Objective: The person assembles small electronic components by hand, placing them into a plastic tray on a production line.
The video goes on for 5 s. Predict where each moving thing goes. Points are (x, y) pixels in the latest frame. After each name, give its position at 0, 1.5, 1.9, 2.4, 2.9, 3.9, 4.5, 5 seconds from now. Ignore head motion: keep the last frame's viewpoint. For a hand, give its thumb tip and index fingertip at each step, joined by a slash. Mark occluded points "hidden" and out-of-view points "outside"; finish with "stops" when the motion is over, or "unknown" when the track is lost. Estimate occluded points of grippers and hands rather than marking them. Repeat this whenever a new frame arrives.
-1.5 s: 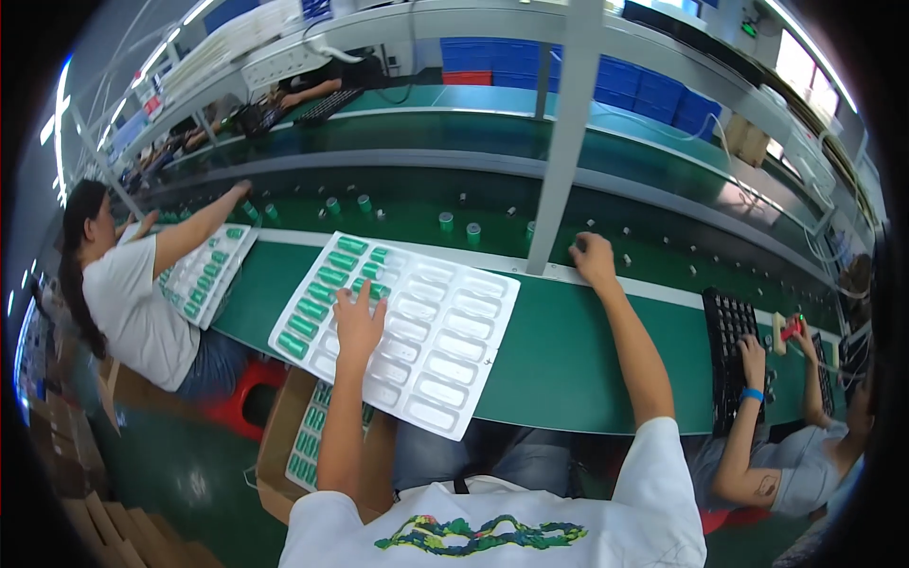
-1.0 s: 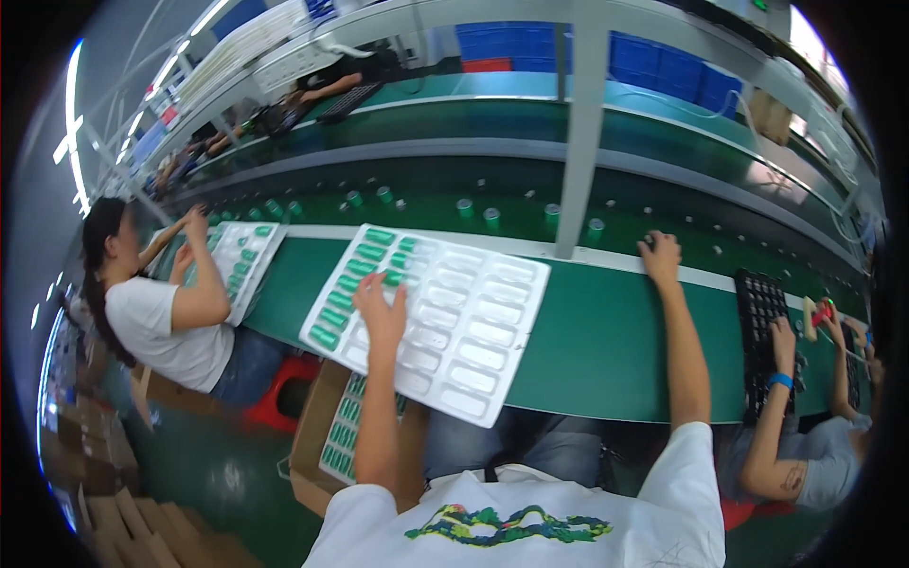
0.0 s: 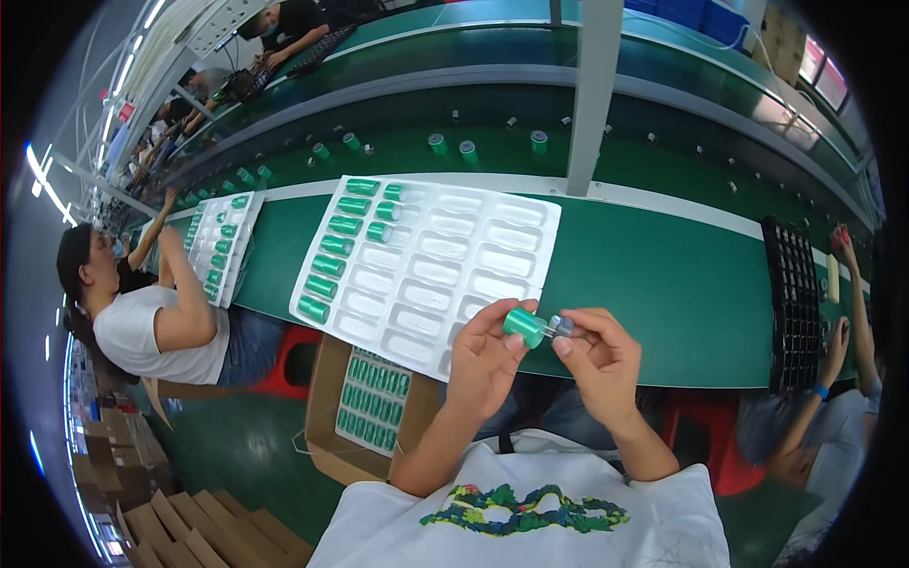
green cylindrical cap: (524, 327) (539, 339) (537, 335) (539, 325) (539, 330) (561, 139) stops
green cylindrical cap: (378, 231) (378, 231) (378, 231) (378, 231) (378, 231) (378, 231) (363, 238) (513, 289)
small gray plug insert: (562, 327) (552, 338) (552, 336) (551, 332) (546, 338) (553, 133) stops
small gray plug insert: hidden hidden hidden hidden hidden hidden (680, 164) (579, 263)
left hand: (514, 336)/(513, 301) (531, 346)/(531, 326) (529, 345)/(529, 327) (541, 340)/(546, 307) (568, 351)/(562, 316) (413, 241)/(399, 231) (395, 226)/(386, 216) (514, 288)/(521, 262)
right hand: (563, 343)/(566, 313) (561, 366)/(569, 341) (559, 365)/(563, 339) (561, 356)/(566, 337) (557, 363)/(566, 332) (654, 161)/(661, 129) (690, 165)/(684, 156) (581, 272)/(574, 237)

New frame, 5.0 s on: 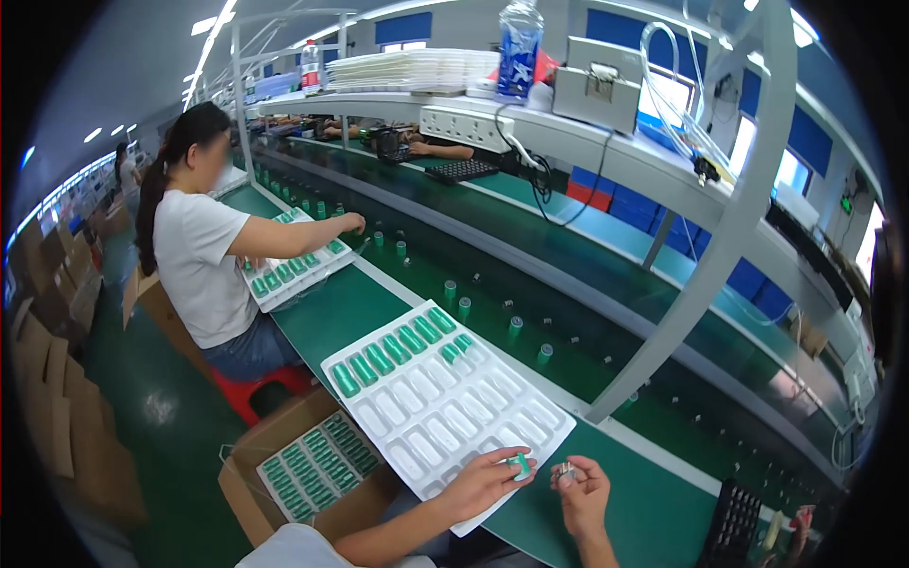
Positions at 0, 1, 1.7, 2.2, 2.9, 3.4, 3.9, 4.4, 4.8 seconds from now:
green cylindrical cap: (520, 466) (518, 469) (514, 496) (523, 490) (606, 430) (614, 389) stops
green cylindrical cap: (450, 352) (450, 352) (450, 352) (450, 352) (450, 352) (450, 352) (446, 348) (494, 447) (494, 483)
small gray plug insert: (567, 470) (537, 489) (522, 505) (522, 505) (610, 434) (613, 382) stops
small gray plug insert: hidden hidden hidden hidden hidden hidden (702, 448) (639, 467) (540, 494)
left hand: (514, 465)/(527, 451) (512, 473)/(519, 450) (516, 498)/(526, 489) (536, 504)/(539, 483) (472, 390)/(469, 364) (444, 362)/(439, 346) (450, 353)/(450, 341) (482, 439)/(489, 425) (481, 480)/(495, 465)
right hand: (566, 476)/(573, 451) (541, 498)/(560, 483) (533, 513)/(544, 496) (529, 508)/(542, 494) (608, 441)/(624, 430) (631, 410)/(652, 391) (700, 444)/(709, 438) (649, 464)/(636, 455) (545, 499)/(549, 480)

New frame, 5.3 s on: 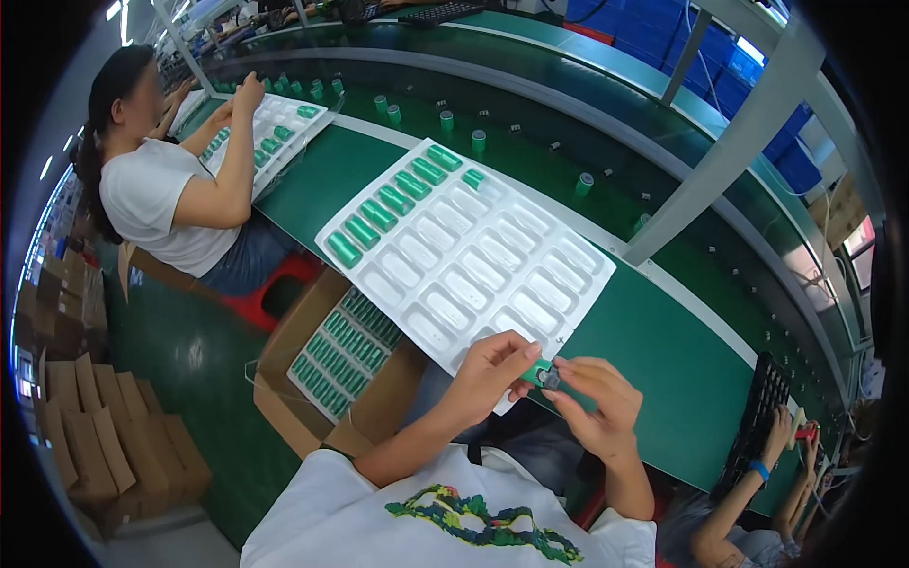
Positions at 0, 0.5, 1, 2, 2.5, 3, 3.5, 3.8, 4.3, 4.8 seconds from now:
green cylindrical cap: (537, 372) (531, 373) (632, 294) (625, 245) (619, 220) stops
green cylindrical cap: (351, 257) (351, 257) (351, 257) (351, 257) (507, 321) (530, 349) (546, 375) (545, 378) (549, 378) (603, 338)
small gray plug insert: (551, 378) (545, 382) (636, 303) hidden hidden hidden hidden hidden hidden hidden
small gray plug insert: hidden hidden hidden (746, 315) (698, 318) (576, 362) (565, 385) (563, 387) (549, 393) (607, 353)
left hand: (530, 348)/(537, 360) (554, 391)/(543, 379) (415, 293)/(405, 265) (343, 243)/(353, 237) (483, 316)/(501, 299) (521, 352)/(531, 324) (542, 379)/(550, 359) (540, 385)/(548, 364) (556, 402)/(566, 368) (480, 357)/(487, 314)
right hand: (555, 393)/(568, 370) (548, 398)/(560, 374) (631, 313)/(648, 299) (738, 318)/(747, 311) (712, 316)/(702, 297) (574, 371)/(589, 345) (557, 400)/(574, 382) (556, 405)/(573, 390) (546, 408)/(566, 390) (602, 355)/(621, 342)

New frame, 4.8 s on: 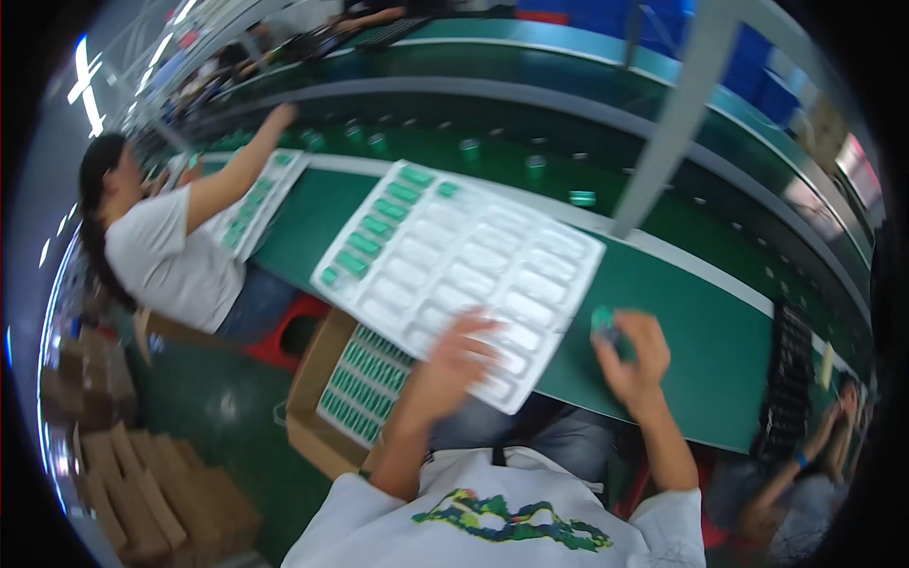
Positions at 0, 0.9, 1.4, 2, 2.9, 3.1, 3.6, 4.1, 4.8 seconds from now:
green cylindrical cap: (602, 319) (618, 197) stops
green cylindrical cap: (330, 277) (309, 297) (524, 357) (554, 372) (552, 397) (554, 393) (566, 385) (605, 331) (668, 220)
small gray plug insert: (609, 334) (670, 213) stops
small gray plug insert: hidden hidden (748, 269) (602, 378) (560, 408) (565, 400) (576, 397) (617, 342) (671, 214)
left hand: (484, 361)/(481, 318) (306, 297)/(297, 288) (503, 358)/(513, 335) (537, 358)/(559, 347) (549, 363)/(558, 391) (551, 359)/(562, 386) (587, 410)/(571, 392) (492, 353)/(483, 327) (354, 265)/(341, 252)
right hand: (606, 336)/(621, 319) (745, 257)/(765, 247) (745, 274)/(743, 260) (603, 396)/(617, 362) (566, 420)/(572, 402) (567, 414)/(576, 391) (584, 410)/(591, 389) (614, 342)/(627, 319) (717, 238)/(737, 222)

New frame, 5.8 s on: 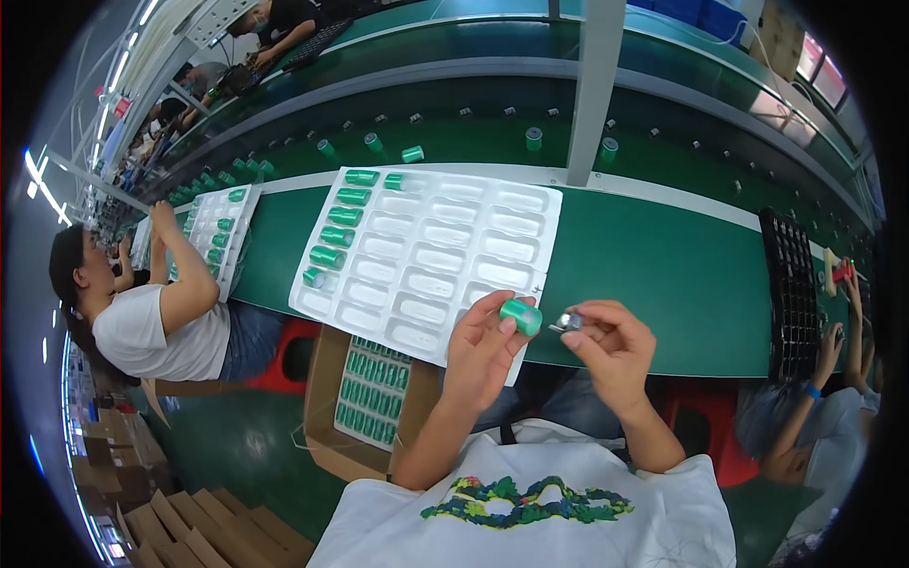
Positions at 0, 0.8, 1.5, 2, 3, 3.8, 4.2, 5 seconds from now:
green cylindrical cap: (521, 317) (548, 333) (562, 337) (539, 342) (616, 158) stops
green cylindrical cap: (311, 275) (311, 275) (311, 275) (311, 275) (301, 272) (509, 338) (525, 351) (527, 358)
small gray plug insert: (570, 321) (557, 342) (568, 347) (557, 349) (623, 152) stops
small gray plug insert: hidden hidden hidden hidden (692, 169) (588, 317) (550, 354) (530, 370)
left hand: (506, 322)/(511, 292) (552, 346)/(558, 306) (581, 354)/(585, 325) (550, 364)/(550, 314) (317, 271)/(303, 263) (516, 356)/(517, 313) (527, 367)/(526, 333) (546, 378)/(552, 349)
right hand: (574, 336)/(585, 295) (563, 356)/(569, 330) (573, 362)/(582, 346) (563, 353)/(561, 339) (692, 175)/(700, 168) (599, 316)/(581, 293) (554, 372)/(556, 344) (536, 384)/(541, 360)

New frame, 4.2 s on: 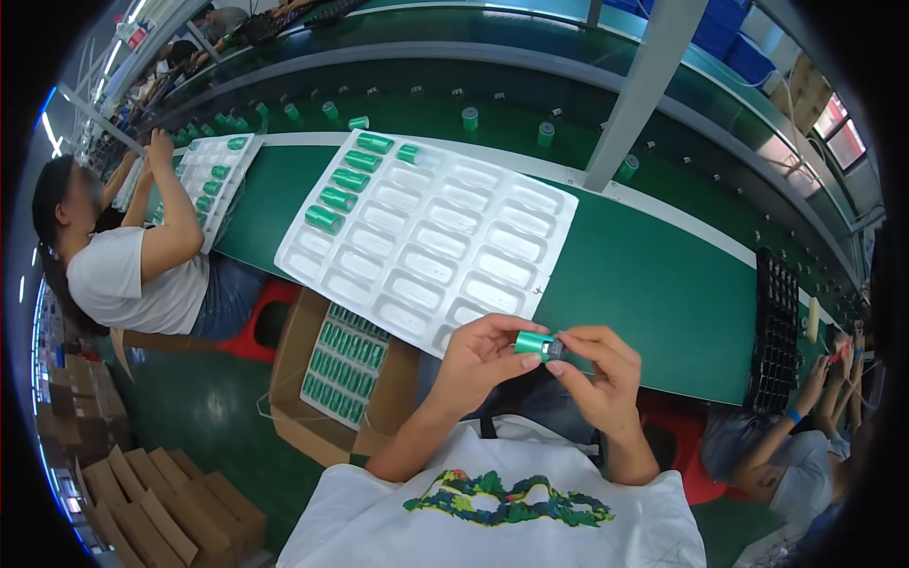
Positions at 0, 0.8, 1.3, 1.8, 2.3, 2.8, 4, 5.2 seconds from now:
green cylindrical cap: (531, 344) (526, 351) (693, 184) (671, 178) stops
green cylindrical cap: (331, 223) (331, 223) (331, 223) (333, 221) (459, 255) (530, 315) (547, 336) (543, 334)
small gray plug insert: (554, 349) (527, 363) (701, 183) (672, 173) stops
small gray plug insert: hidden hidden hidden (750, 205) (735, 217) (642, 279) (563, 350) (542, 349)
left hand: (530, 360)/(532, 325) (542, 374)/(549, 346) (337, 231)/(313, 221) (337, 225)/(323, 212) (446, 262)/(455, 230) (511, 318)/(525, 293) (542, 352)/(553, 313) (550, 360)/(555, 324)
right hand: (554, 368)/(563, 340) (533, 378)/(542, 354) (691, 180)/(701, 175) (727, 210)/(745, 207) (733, 220)/(737, 212) (654, 284)/(635, 265) (561, 365)/(575, 342) (548, 359)/(558, 345)

